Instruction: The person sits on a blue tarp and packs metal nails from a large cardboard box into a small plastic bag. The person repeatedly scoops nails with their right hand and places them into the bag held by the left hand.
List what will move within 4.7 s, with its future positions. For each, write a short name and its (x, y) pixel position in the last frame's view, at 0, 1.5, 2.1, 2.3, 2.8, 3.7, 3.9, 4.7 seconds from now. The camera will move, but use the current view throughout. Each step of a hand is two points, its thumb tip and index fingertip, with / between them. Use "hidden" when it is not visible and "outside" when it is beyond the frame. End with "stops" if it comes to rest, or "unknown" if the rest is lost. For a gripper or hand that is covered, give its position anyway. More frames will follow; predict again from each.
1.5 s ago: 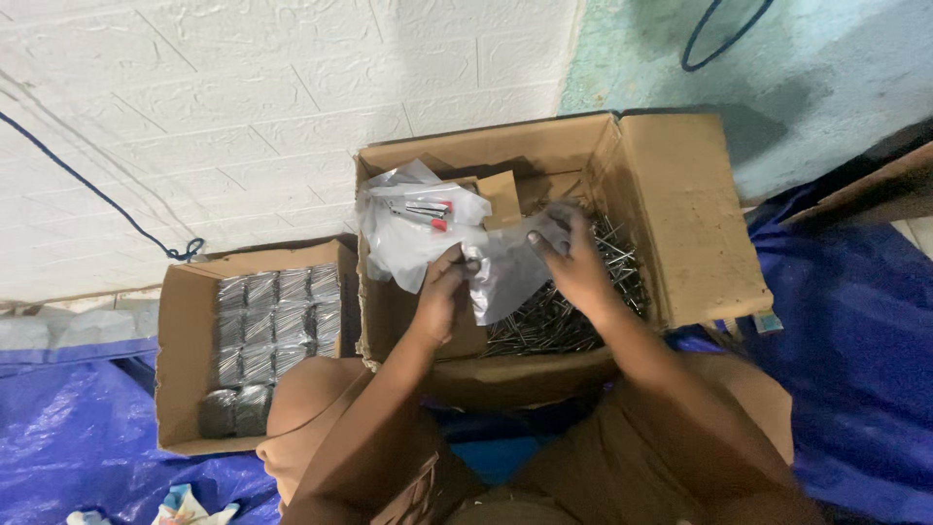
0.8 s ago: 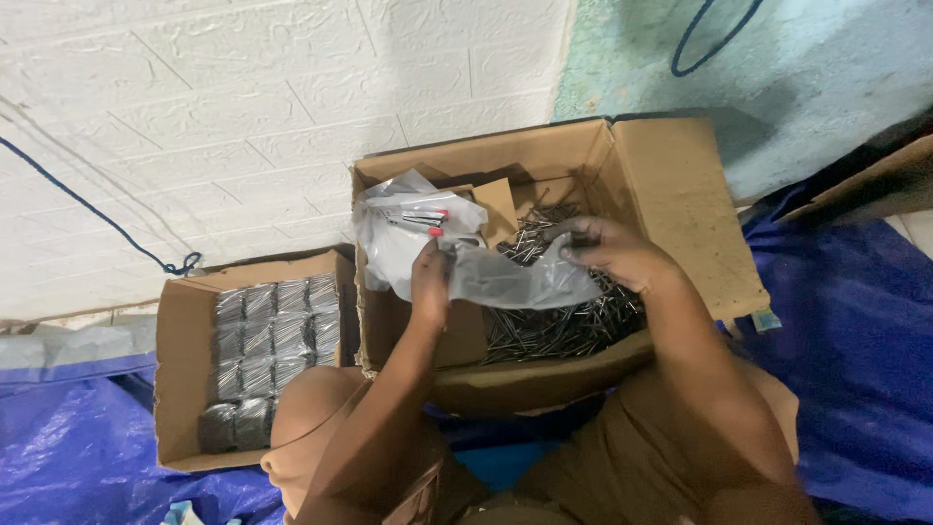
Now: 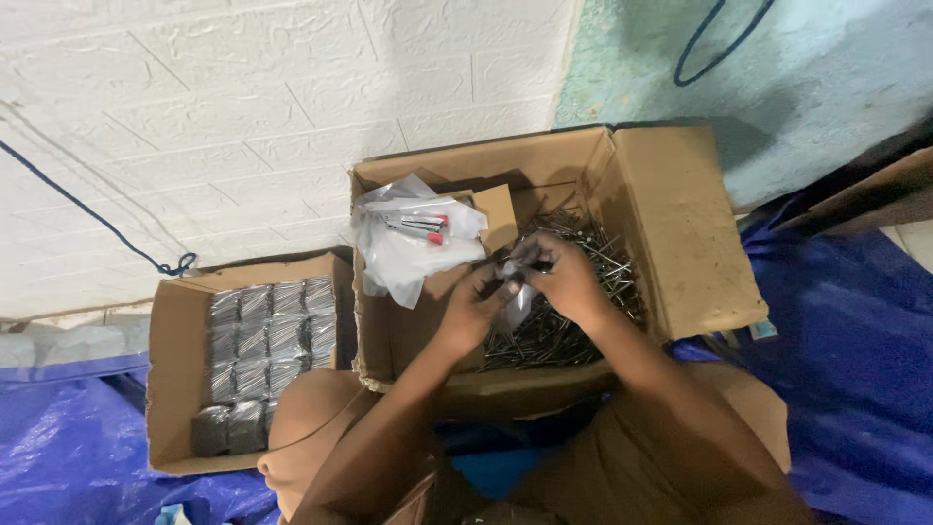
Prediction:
left hand: (520, 281)/(518, 278) (495, 269)/(497, 271) (504, 296)/(495, 278) (509, 296)/(508, 280) (511, 301)/(510, 287) (495, 292)/(496, 285) (501, 299)/(500, 292) (499, 300)/(504, 287)
right hand: (510, 271)/(514, 254) (525, 279)/(521, 262) (508, 294)/(513, 277) (514, 297)/(520, 277) (527, 286)/(534, 274) (517, 291)/(512, 276) (514, 297)/(509, 287) (525, 296)/(518, 285)

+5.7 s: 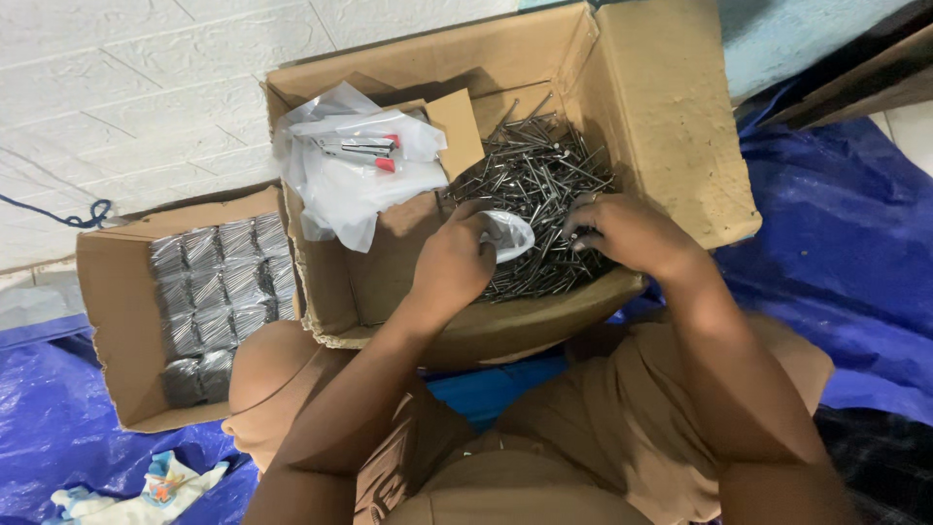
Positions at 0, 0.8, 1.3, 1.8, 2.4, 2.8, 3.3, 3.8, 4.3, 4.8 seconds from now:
small clear plastic bag: (504, 235) (496, 225) (496, 225) (487, 239) (485, 227) (474, 215) (483, 218) (484, 221) (489, 220) (492, 218)
metal nail: hidden hidden (519, 206) (494, 221) hidden hidden hidden hidden hidden hidden
left hand: (485, 246)/(491, 236) (476, 238)/(483, 229) (477, 235)/(494, 225) (477, 232)/(492, 218) (477, 231)/(486, 216) (467, 218)/(484, 201) (477, 227)/(501, 200) (475, 223)/(496, 199) (474, 225)/(478, 217) (492, 229)/(498, 202)
right hand: (571, 247)/(565, 235) (534, 254)/(526, 245) (525, 200)/(528, 179) (492, 227)/(495, 213) (497, 234)/(490, 232) (495, 235)/(490, 230) (516, 220)/(496, 223) (505, 222)/(495, 219) (500, 208)/(502, 209) (507, 204)/(510, 183)

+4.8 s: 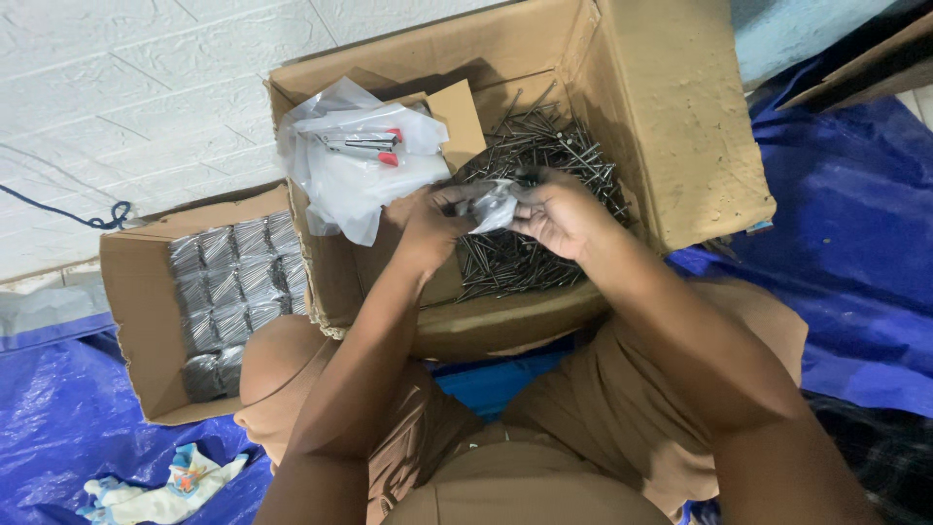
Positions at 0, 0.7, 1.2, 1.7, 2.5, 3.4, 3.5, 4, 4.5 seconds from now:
small clear plastic bag: (491, 206) (492, 211) (493, 213) (491, 210) (490, 228) stops
left hand: (492, 216)/(498, 189) (473, 222)/(479, 210) (479, 221)/(480, 208) (478, 220)/(480, 205) (485, 230)/(501, 209) (485, 228)/(500, 214) (475, 227)/(496, 212) stops
right hand: (506, 191)/(510, 170) (511, 212)/(496, 208) (555, 217)/(546, 197) (558, 217)/(550, 207) (505, 216)/(499, 212) (510, 223)/(494, 229) (517, 209)/(503, 211) (545, 243)/(544, 222) (538, 207)/(538, 185)

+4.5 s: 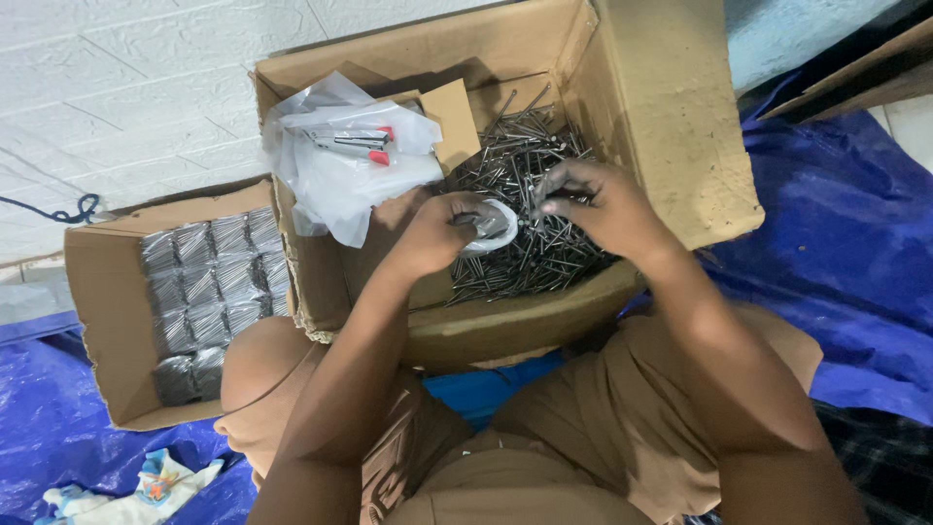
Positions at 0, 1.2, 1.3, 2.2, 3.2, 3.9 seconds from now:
right hand: (537, 213)/(538, 191) (514, 227)/(497, 226) (518, 245)/(514, 238) (520, 211)/(512, 210) (526, 218)/(518, 204) (527, 228)/(520, 209)

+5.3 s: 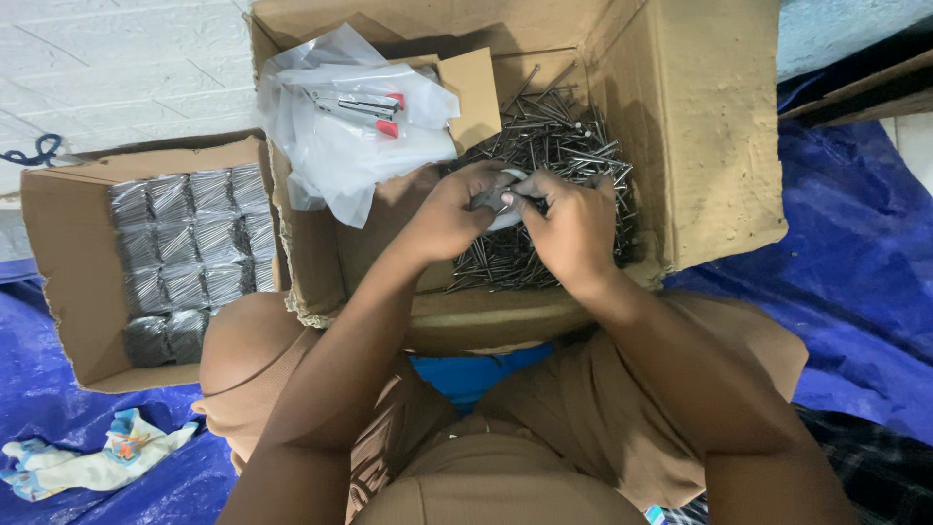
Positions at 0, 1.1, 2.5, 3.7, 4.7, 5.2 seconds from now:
left hand: (493, 211)/(517, 188) (484, 223)/(501, 206) (488, 224)/(516, 195) (481, 222)/(518, 198) (477, 220)/(520, 195) (486, 228)/(514, 205)
right hand: (511, 196)/(521, 191) (522, 211)/(518, 205) (533, 195)/(533, 171) (572, 197)/(561, 182) (562, 198)/(564, 188) (515, 216)/(506, 213)

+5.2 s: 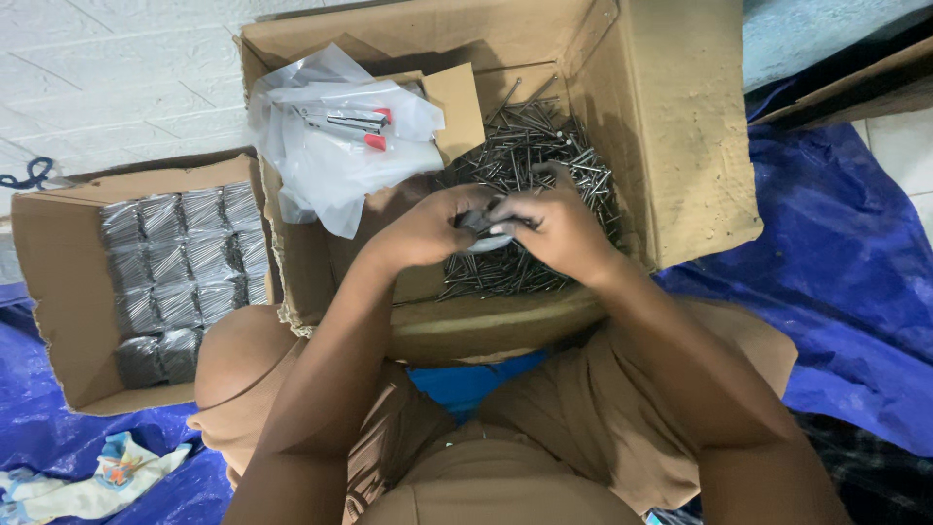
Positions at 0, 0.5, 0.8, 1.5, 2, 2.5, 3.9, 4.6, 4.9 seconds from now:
right hand: (502, 224)/(493, 222) (506, 228)/(496, 232) (500, 224)/(495, 233) (547, 223)/(540, 203) (549, 206)/(545, 185) (504, 230)/(497, 234) (569, 247)/(569, 229) (558, 195)/(556, 167) (549, 183)/(554, 162)

